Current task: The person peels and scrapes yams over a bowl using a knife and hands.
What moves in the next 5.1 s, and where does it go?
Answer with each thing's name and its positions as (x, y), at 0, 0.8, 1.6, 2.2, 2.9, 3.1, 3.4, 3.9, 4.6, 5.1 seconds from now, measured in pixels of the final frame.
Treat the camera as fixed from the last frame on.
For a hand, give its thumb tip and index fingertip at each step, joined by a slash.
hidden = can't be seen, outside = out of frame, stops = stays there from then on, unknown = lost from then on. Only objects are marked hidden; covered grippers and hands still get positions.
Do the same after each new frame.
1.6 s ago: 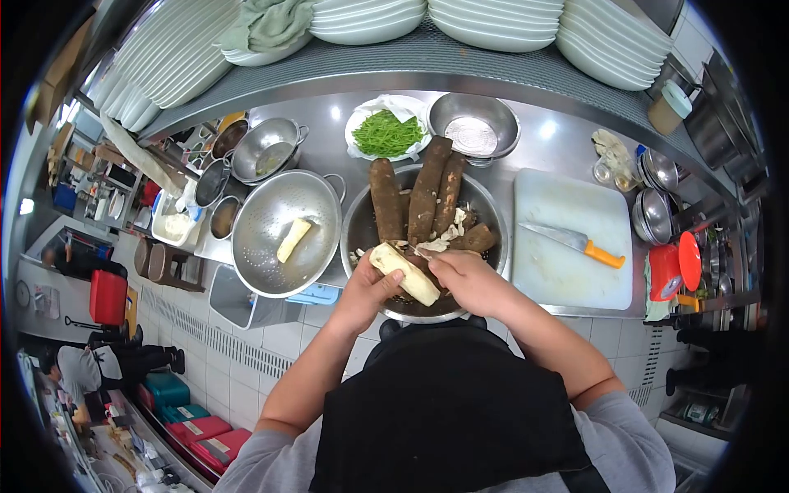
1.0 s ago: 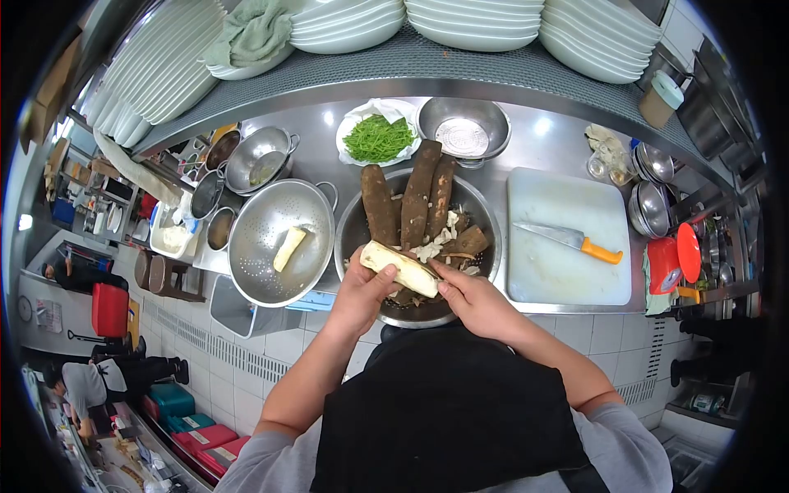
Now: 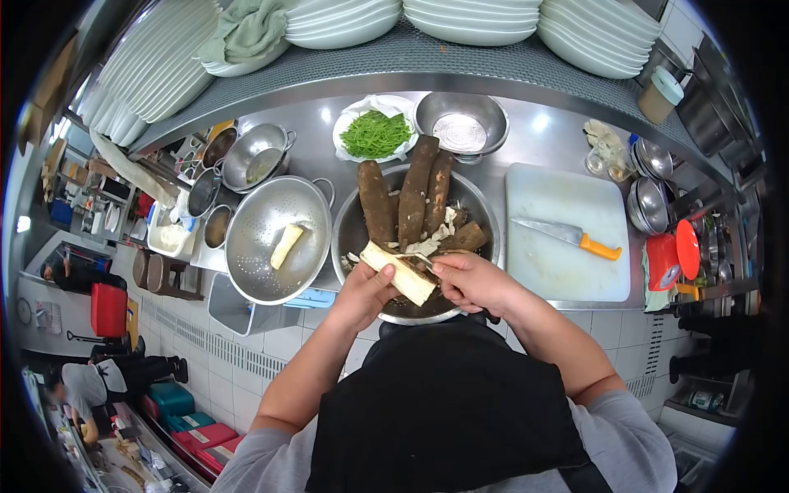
peeled yam piece: (397, 272) (404, 276) (391, 268) (385, 271) (373, 259) (382, 253) (395, 248) (404, 247) (395, 256) (380, 236)
small paring knife: (427, 261) (426, 261) (418, 249) (404, 243) (387, 236) (407, 231) (438, 225) (449, 221) (450, 226) (430, 255)
left hand: (392, 263)/(401, 246) (402, 266)/(401, 245) (398, 264)/(390, 237) (389, 269)/(389, 240) (356, 235)/(386, 226) (373, 229)/(394, 216) (392, 234)/(403, 216) (411, 241)/(415, 217) (372, 224)/(405, 219) (345, 211)/(374, 209)
right hand: (435, 269)/(424, 280) (423, 276)/(425, 252) (415, 264)/(418, 239) (395, 254)/(400, 255) (381, 250)/(383, 225) (387, 244)/(386, 222) (407, 236)/(411, 226) (420, 240)/(426, 230) (422, 242)/(429, 241) (442, 265)/(435, 243)

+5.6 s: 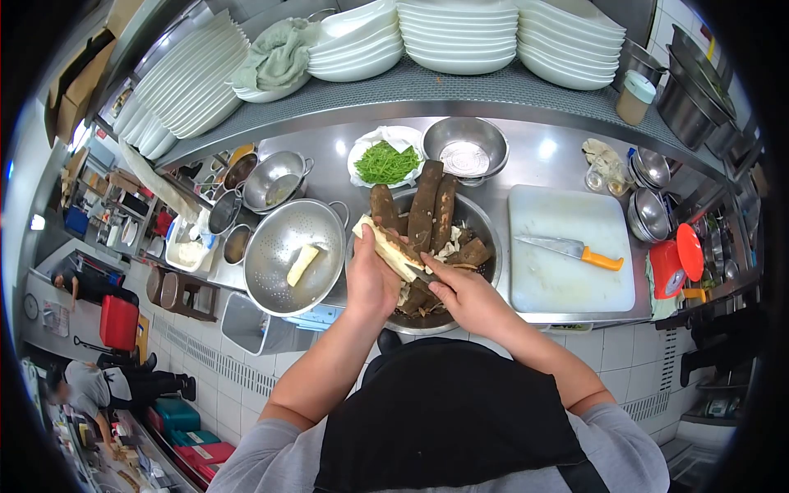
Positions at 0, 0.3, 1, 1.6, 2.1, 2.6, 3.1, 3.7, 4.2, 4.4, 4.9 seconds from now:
peeled yam piece: (388, 249) (388, 250) (389, 255) (394, 252) (396, 257) (378, 262) (382, 260) (386, 268) (377, 261) (379, 257) (378, 254)
small paring knife: (425, 276) (426, 272) (418, 267) (418, 265) (419, 262) (441, 263) (419, 286) (414, 282) (431, 271) (417, 285) (417, 284)
left hand: (359, 226)/(384, 221) (366, 227)/(382, 224) (369, 227)/(386, 232) (381, 230)/(390, 232) (383, 229)/(399, 234) (355, 229)/(381, 234) (354, 227)/(374, 232) (362, 230)/(384, 238) (345, 231)/(379, 230) (343, 228)/(382, 218) (343, 228)/(379, 216)
right hand: (431, 286)/(425, 252) (426, 282)/(422, 253) (426, 279)/(418, 269) (422, 272)/(415, 247) (430, 267)/(417, 268) (440, 271)/(441, 251) (422, 298)/(413, 261) (422, 287)/(412, 266) (431, 281)/(428, 255) (418, 296)/(411, 264) (417, 298)/(411, 260)

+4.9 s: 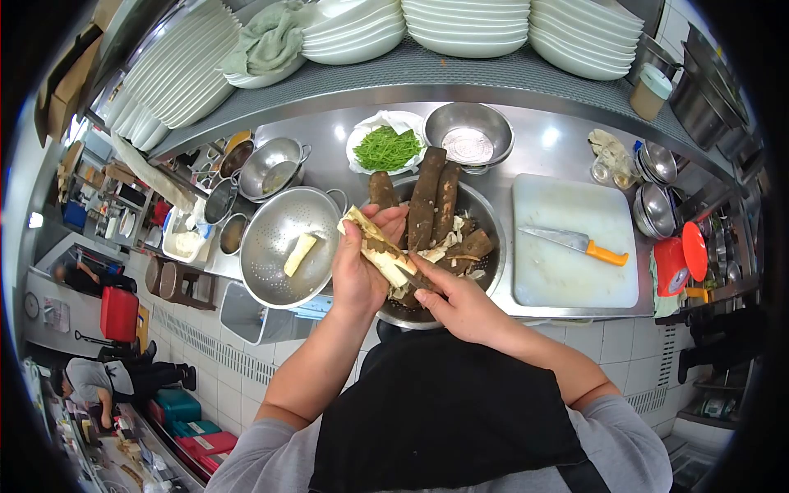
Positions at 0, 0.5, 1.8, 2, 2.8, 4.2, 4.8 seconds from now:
peeled yam piece: (377, 248) (383, 255) (389, 268) (393, 277) (386, 264) (404, 269) (402, 271)
small paring knife: (418, 280) (414, 278) (412, 300) (412, 305) (440, 239) (412, 273) (425, 258)
left hand: (340, 221)/(378, 207) (351, 220)/(388, 217) (360, 231)/(402, 243) (369, 236)/(405, 249) (376, 230)/(403, 248) (388, 238)/(420, 245) (388, 242)/(416, 248)
right hand: (418, 295)/(412, 254) (420, 287)/(412, 263) (413, 315)/(395, 266) (414, 316)/(400, 269) (440, 251)/(445, 253) (422, 277)/(432, 280) (435, 262)/(445, 268)

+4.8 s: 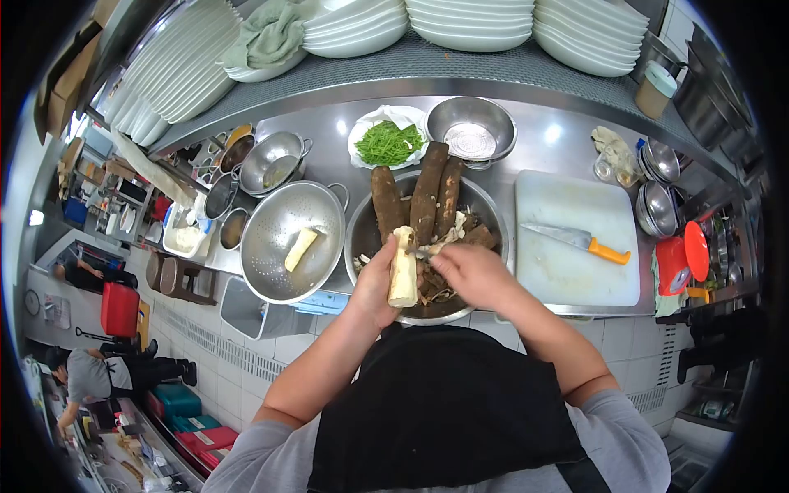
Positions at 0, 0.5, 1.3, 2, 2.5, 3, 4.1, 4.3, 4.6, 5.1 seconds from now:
peeled yam piece: (403, 266) (407, 273) (406, 283) (409, 286) (401, 275) (400, 277) (400, 265) (399, 270) (395, 265) (406, 275)
small paring knife: (427, 254) (419, 257) (445, 233) (442, 229) (419, 255) (424, 246) (406, 276) (412, 254) (424, 261) (434, 232)
left hand: (389, 237)/(418, 244) (392, 249)/(417, 255) (392, 254)/(418, 266) (397, 257)/(422, 267) (392, 250)/(415, 259) (393, 253)/(417, 260) (385, 245)/(411, 243) (385, 250)/(410, 252) (381, 243)/(406, 244) (391, 251)/(416, 259)
right hand: (437, 257)/(447, 264) (428, 259)/(440, 262) (451, 238)/(458, 252) (447, 235)/(457, 249) (427, 251)/(438, 269) (428, 248)/(439, 255) (413, 280)/(432, 279) (422, 257)/(441, 262) (430, 267)/(445, 273) (440, 235)/(450, 246)

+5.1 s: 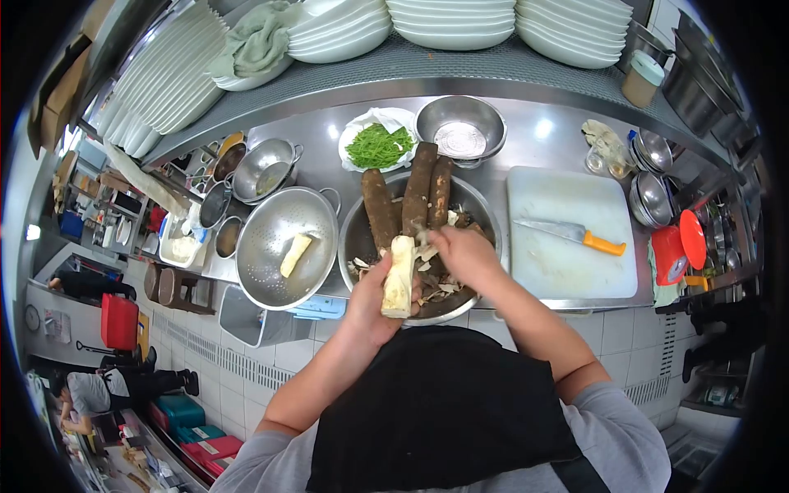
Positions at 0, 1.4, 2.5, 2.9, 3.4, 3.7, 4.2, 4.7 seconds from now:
peeled yam piece: (399, 276) (392, 225) (384, 214) (385, 199) (384, 204) (399, 213) stops
small paring knife: (425, 232) hidden (404, 253) (403, 230) (398, 235) (402, 229) (409, 219) (415, 209)
left hand: (383, 252)/(408, 259) (375, 207)/(396, 210) (371, 196)/(390, 196) (370, 195)/(384, 192) (375, 199)/(388, 200) (376, 206)/(400, 206) (370, 209)/(402, 206) (374, 208)/(394, 201)
right hand: (431, 234)/(442, 245) (421, 223)/(428, 223) (415, 247)/(423, 247) (414, 233)/(423, 233) (413, 238)/(419, 236) (428, 209)/(434, 208) (422, 219)/(425, 218) (428, 226)/(431, 224)

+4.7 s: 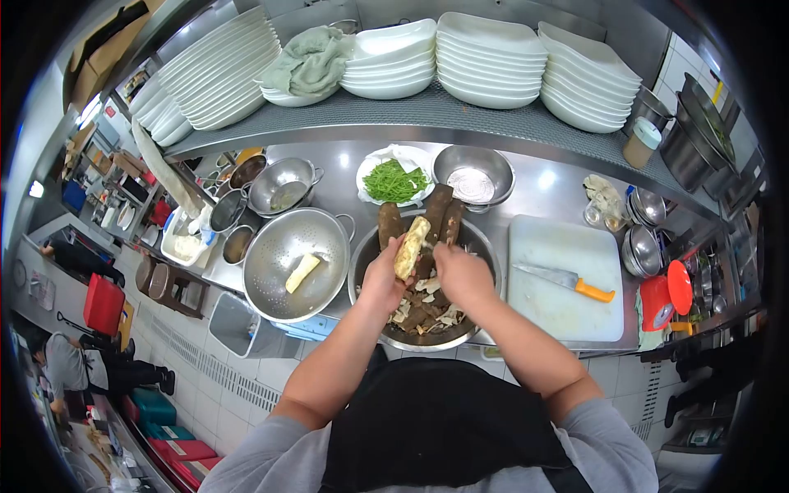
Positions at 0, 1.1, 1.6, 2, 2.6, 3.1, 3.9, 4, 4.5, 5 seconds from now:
peeled yam piece: (411, 248) (406, 249) (408, 256) (406, 249) (400, 261) (390, 271) (396, 269) (397, 272) (399, 261) (304, 257)
small paring knife: (429, 244) hidden hidden (405, 271) (402, 281) (415, 257) (407, 253) (425, 239) (444, 240) (463, 274)
left hand: (391, 238)/(410, 235) (378, 241)/(404, 243) (376, 241)/(406, 247) (384, 243)/(402, 239) (389, 260)/(407, 258) (377, 271)/(396, 273) (379, 264)/(396, 267) (379, 267)/(399, 270) (379, 260)/(400, 263) (310, 261)/(300, 254)
right hand: (439, 261)/(442, 259) (410, 280)/(412, 278) (432, 242)/(436, 243) (413, 274)/(416, 273) (412, 283)/(419, 290) (421, 264)/(434, 273) (418, 256)/(428, 265) (434, 243)/(443, 253) (433, 252)/(440, 252) (464, 280)/(459, 277)

